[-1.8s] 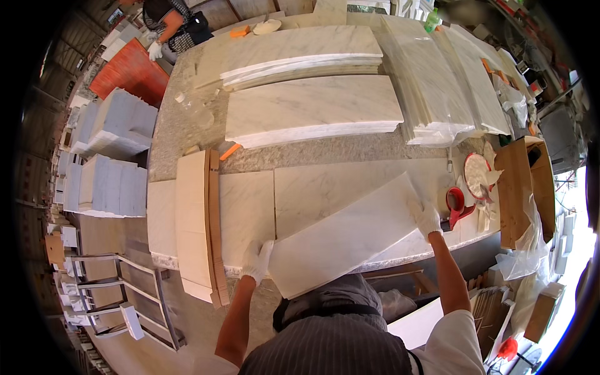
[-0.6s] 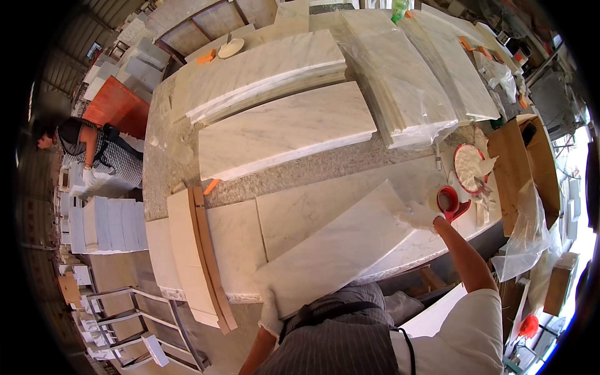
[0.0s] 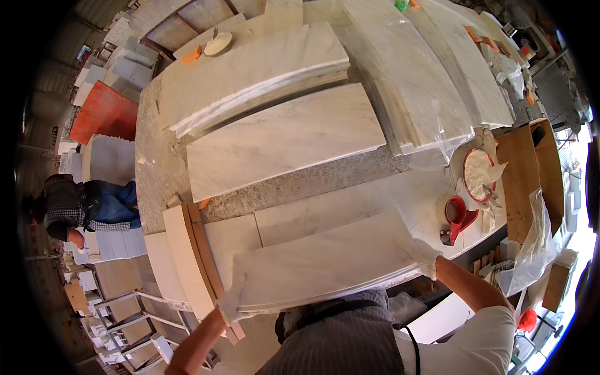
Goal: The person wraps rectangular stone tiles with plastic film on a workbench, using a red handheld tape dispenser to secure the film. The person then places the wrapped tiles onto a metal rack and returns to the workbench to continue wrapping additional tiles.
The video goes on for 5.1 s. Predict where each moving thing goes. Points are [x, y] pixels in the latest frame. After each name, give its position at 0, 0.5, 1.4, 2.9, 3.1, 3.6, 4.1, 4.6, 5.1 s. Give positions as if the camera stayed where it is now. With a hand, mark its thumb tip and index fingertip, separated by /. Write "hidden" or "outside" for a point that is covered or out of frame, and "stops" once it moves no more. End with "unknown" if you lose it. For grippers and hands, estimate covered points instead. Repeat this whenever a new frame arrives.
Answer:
plastic-wrapped stack of marble tiles: [324, 262] [322, 269] [318, 246] [323, 256] [325, 255] [321, 253] [315, 260] [322, 257] [324, 249]
left hand: [239, 272]/[260, 281] [229, 258]/[237, 284] [226, 240]/[232, 237] [206, 266]/[216, 242] [206, 265]/[221, 243] [206, 260]/[236, 254] [202, 267]/[226, 246] [210, 274]/[220, 248] [237, 269]/[227, 248]
right hand: [396, 240]/[393, 245] [403, 242]/[397, 256] [425, 223]/[414, 223] [426, 199]/[402, 188] [424, 199]/[401, 190] [434, 201]/[406, 202] [442, 214]/[416, 207] [442, 213]/[415, 209] [432, 199]/[407, 198]

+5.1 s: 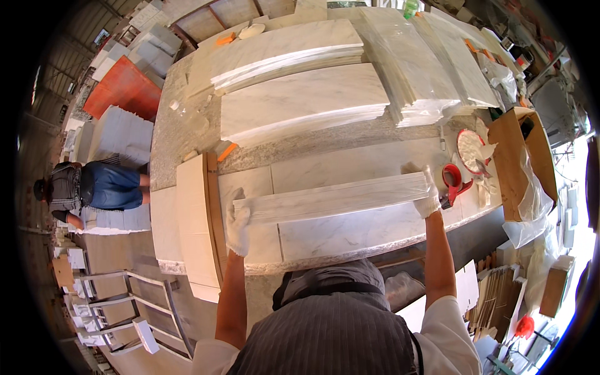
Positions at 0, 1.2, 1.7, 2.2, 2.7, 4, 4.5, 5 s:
plastic-wrapped stack of marble tiles: [333, 198] [327, 200] [323, 201] [327, 200] [334, 200] [360, 190] stops
left hand: [247, 211]/[240, 192] [245, 209]/[239, 192] [242, 200]/[245, 195] [240, 200]/[243, 197] [242, 200]/[245, 198] [266, 205]/[266, 196] [267, 205]/[268, 199] [267, 208]/[269, 202]
right hand: [430, 166]/[408, 165] [401, 192]/[403, 161] [382, 212]/[384, 171] [395, 195]/[407, 164] [424, 177]/[422, 165] [437, 156]/[432, 151] [362, 209]/[362, 174] [383, 230]/[376, 196]

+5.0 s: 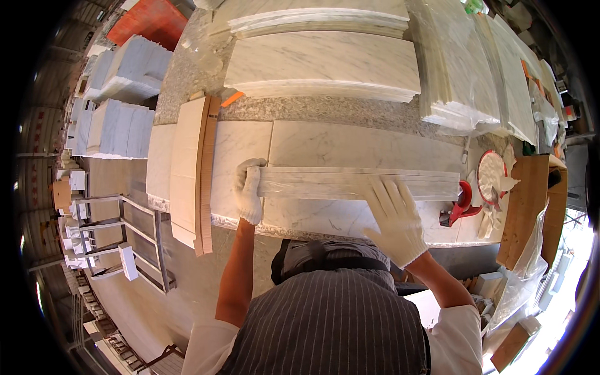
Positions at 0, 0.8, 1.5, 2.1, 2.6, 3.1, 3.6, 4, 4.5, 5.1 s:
plastic-wrapped stack of marble tiles: [358, 184] [348, 180] [347, 177] [346, 179] [352, 181] stops
long white cardboard box: [194, 173] [194, 173] [183, 155] [245, 115] [237, 62] [315, 95] [318, 91] [321, 87] [325, 89] [337, 114]
left hand: [255, 169]/[259, 162] [223, 184]/[212, 175] [185, 192]/[179, 188] [248, 178]/[239, 156] [231, 157]/[222, 141] [258, 154]/[264, 133] [258, 154]/[264, 132] [256, 156]/[262, 136] [265, 157]/[267, 139] [263, 213]/[240, 181]
right hand: [368, 229]/[372, 192] [355, 201]/[353, 158] [358, 201]/[358, 160] [355, 202]/[355, 161] [354, 201]/[355, 162] [352, 203]/[353, 160] [355, 184]/[363, 150] [425, 127]/[385, 108] [402, 151]/[416, 128] [449, 164]/[450, 151]

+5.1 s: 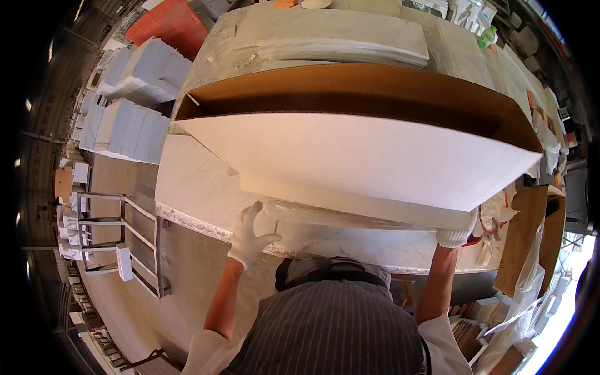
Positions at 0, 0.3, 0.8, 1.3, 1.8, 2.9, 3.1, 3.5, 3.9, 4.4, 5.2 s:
long white cardboard box: [356, 145] [351, 218] [368, 218] [366, 236] [376, 227] [367, 222] [368, 212] [370, 208] [366, 208] [372, 208] [367, 210]
left hand: [278, 234]/[257, 202] [289, 227]/[276, 204] [279, 220]/[267, 203] [270, 217]/[261, 202] [265, 210]/[258, 197] [270, 212]/[267, 203] [277, 211]/[275, 202] [279, 203]/[278, 196] [264, 190]/[267, 185] [278, 203]/[277, 192] [289, 211]/[278, 201]
right hand: [455, 198]/[457, 185] [460, 198]/[459, 185] [475, 220]/[471, 206] [484, 240]/[479, 225] [513, 231]/[504, 211] [483, 221]/[486, 202] [475, 218]/[476, 201] [464, 213]/[464, 206] [463, 216]/[461, 207] [461, 216]/[460, 206] [450, 209]/[449, 199]

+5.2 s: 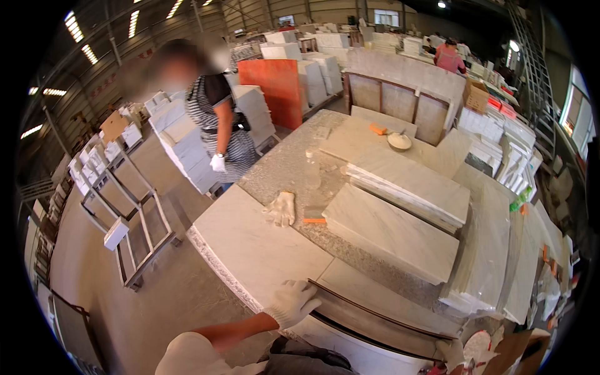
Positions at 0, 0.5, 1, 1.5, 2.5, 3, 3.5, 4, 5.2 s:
long white cardboard box: [373, 324] [384, 326] [385, 326] [394, 328] [381, 327] [388, 329] [383, 329] [378, 324] [370, 318]
red tape dispenser: [435, 369] [435, 369] [435, 369] [435, 369] [435, 369] [435, 369] [438, 366] outside [382, 341]
left hand: [318, 301]/[313, 290] [332, 292]/[324, 292] [338, 301]/[341, 292] [329, 300]/[328, 298] [357, 336]/[379, 309] [356, 335]/[376, 308] [353, 336]/[376, 306] [358, 336]/[382, 308] [364, 326]/[376, 297]
right hand: [438, 344]/[441, 336] [439, 343]/[445, 336] [446, 354]/[448, 342] [437, 363]/[448, 345] [380, 345]/[394, 323] [386, 338]/[401, 319] outside/[445, 367] outside [375, 361]/[378, 340]

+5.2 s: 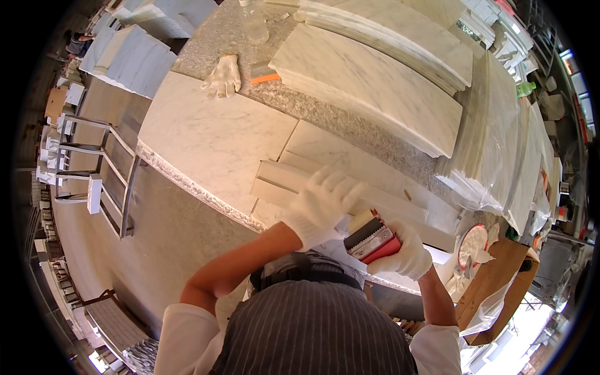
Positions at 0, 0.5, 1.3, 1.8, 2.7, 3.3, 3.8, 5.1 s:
long white cardboard box: [354, 208] [348, 192] [348, 192] [348, 192] [348, 192] [377, 198] [378, 215] [355, 210]
red tape dispenser: [373, 241] [370, 239] [347, 217] [326, 205] [325, 204] [374, 211] [451, 257] [461, 250]
left hand: [348, 218]/[359, 177] [355, 226]/[360, 218] [249, 170]/[257, 178] [235, 163]/[242, 176] [255, 192]/[249, 156] [282, 194]/[296, 159] [385, 257]/[403, 217] [441, 267]/[448, 254]
right hand: [367, 272]/[368, 239] [366, 270]/[373, 240] [358, 244]/[354, 221] [335, 230]/[336, 206] [333, 226]/[336, 211] [349, 236]/[360, 220] [452, 276]/[454, 261] [442, 254]/[445, 255]

